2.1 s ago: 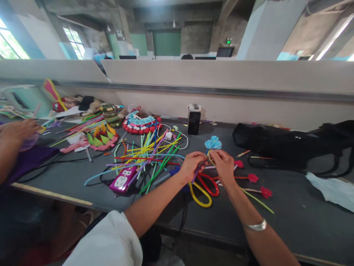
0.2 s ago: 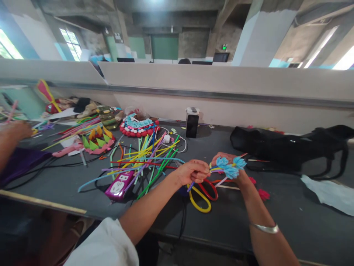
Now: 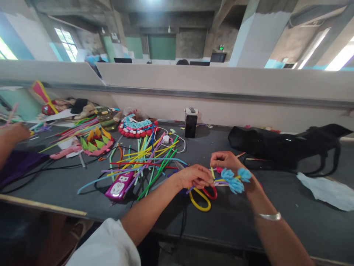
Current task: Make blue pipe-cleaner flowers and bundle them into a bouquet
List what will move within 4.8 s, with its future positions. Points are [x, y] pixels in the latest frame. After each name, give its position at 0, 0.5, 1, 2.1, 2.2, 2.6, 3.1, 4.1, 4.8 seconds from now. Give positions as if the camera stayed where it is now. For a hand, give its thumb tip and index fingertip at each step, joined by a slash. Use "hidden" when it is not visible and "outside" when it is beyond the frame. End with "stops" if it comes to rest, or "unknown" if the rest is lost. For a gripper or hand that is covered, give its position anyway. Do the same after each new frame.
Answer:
bunch of blue pipe-cleaner flowers: [226, 180] [223, 180] [215, 161] [223, 165] [225, 168] [226, 170] [231, 177] [224, 166] [222, 167]
left hand: [213, 183]/[212, 185] [215, 180]/[214, 184] [207, 167]/[200, 169] [209, 167]/[206, 170] [210, 169]/[207, 172] [213, 171]/[208, 176] [219, 176]/[215, 183] [218, 171]/[216, 172] [216, 170]/[213, 171]
right hand: [210, 163]/[214, 166] [201, 164]/[209, 165] [206, 172]/[213, 178] [217, 172]/[217, 175] [216, 172]/[218, 174] [216, 173]/[217, 174] [220, 170]/[218, 167] [219, 171]/[220, 167] [217, 169]/[219, 168]

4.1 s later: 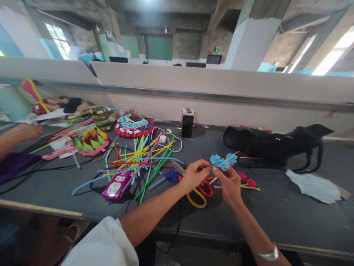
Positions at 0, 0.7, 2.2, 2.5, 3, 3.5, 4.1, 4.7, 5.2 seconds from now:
bunch of blue pipe-cleaner flowers: [218, 164] [217, 165] [230, 189] [225, 183] [216, 163] [214, 159] [215, 160] [213, 158] [211, 159]
left hand: [213, 169]/[212, 170] [211, 168]/[208, 169] [219, 187]/[216, 189] [219, 185]/[216, 189] [209, 166]/[206, 168] [207, 164]/[205, 167] [209, 163]/[208, 167] [209, 163]/[207, 163] [207, 165]/[204, 165]

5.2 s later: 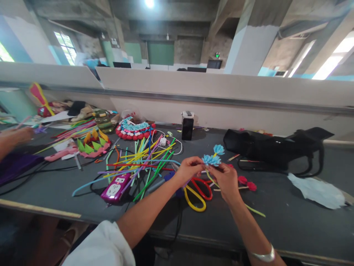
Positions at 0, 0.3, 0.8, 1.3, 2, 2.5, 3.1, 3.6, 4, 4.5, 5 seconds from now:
left hand: [207, 167]/[204, 167] [203, 164]/[201, 164] [208, 167]/[206, 166] [208, 168]/[204, 169] [205, 164]/[202, 165] [200, 160]/[197, 161] [203, 163]/[200, 164] [205, 165]/[202, 165] [203, 162]/[198, 162] [205, 165]/[202, 166] [207, 166]/[205, 167]
right hand: [207, 166]/[207, 166] [206, 165]/[207, 167] [208, 167]/[208, 166] [216, 161]/[213, 163] [218, 160]/[211, 159] [207, 163]/[209, 156] [202, 167]/[204, 163] [206, 165]/[207, 166] [202, 167]/[203, 164] [210, 170]/[208, 167] [209, 165]/[209, 168]

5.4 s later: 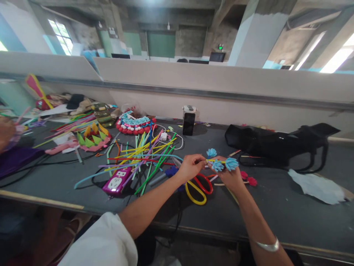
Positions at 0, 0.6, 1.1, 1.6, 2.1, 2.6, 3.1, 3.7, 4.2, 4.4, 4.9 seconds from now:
bunch of blue pipe-cleaner flowers: [216, 162] [220, 165] [220, 175] [212, 168] [210, 159] [207, 157] [207, 153] [210, 156] [217, 167] [220, 171] [216, 170]
left hand: [208, 162]/[208, 165] [210, 165]/[210, 167] [209, 170]/[210, 171] [206, 168]/[208, 169] [205, 160]/[203, 162] [202, 156]/[197, 160] [200, 154]/[198, 158] [205, 155]/[203, 160] [211, 163]/[208, 168] [212, 169]/[209, 171] [211, 168]/[208, 171]
right hand: [212, 165]/[211, 165] [217, 167]/[213, 164] [217, 169]/[216, 169] [212, 165]/[211, 170] [208, 165]/[202, 162] [203, 167]/[199, 161] [205, 161]/[203, 160] [208, 162]/[208, 161] unknown

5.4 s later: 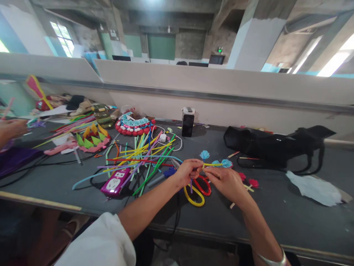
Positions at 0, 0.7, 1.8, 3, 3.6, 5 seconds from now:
bunch of blue pipe-cleaner flowers: [210, 164] [206, 157] [210, 157] [209, 158] [209, 157] [214, 164]
right hand: [209, 173]/[202, 172] [207, 166]/[208, 166] [209, 161]/[210, 164] [210, 165]/[209, 165] [207, 162]/[207, 162] [215, 166]/[216, 154]

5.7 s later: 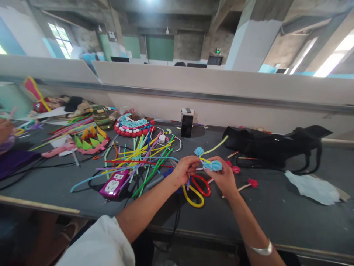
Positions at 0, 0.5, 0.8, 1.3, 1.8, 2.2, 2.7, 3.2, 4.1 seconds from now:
bunch of blue pipe-cleaner flowers: [206, 162] [205, 164] [209, 164] [210, 167] [212, 175] [211, 173] [204, 165] [205, 162] [207, 161]
left hand: [200, 161]/[196, 163] [203, 162]/[198, 164] [206, 163]/[201, 165] [206, 165]/[202, 167] [208, 172]/[207, 174] [207, 170]/[205, 173] [205, 165]/[200, 167] [205, 162]/[199, 165] [207, 165]/[200, 164]
right hand: [206, 169]/[208, 165] [208, 167]/[205, 168] [214, 158]/[208, 164] [217, 165]/[215, 161] [217, 170]/[214, 168] [211, 169]/[211, 171] [208, 167]/[204, 167] [211, 167]/[206, 164] [207, 166]/[205, 164]

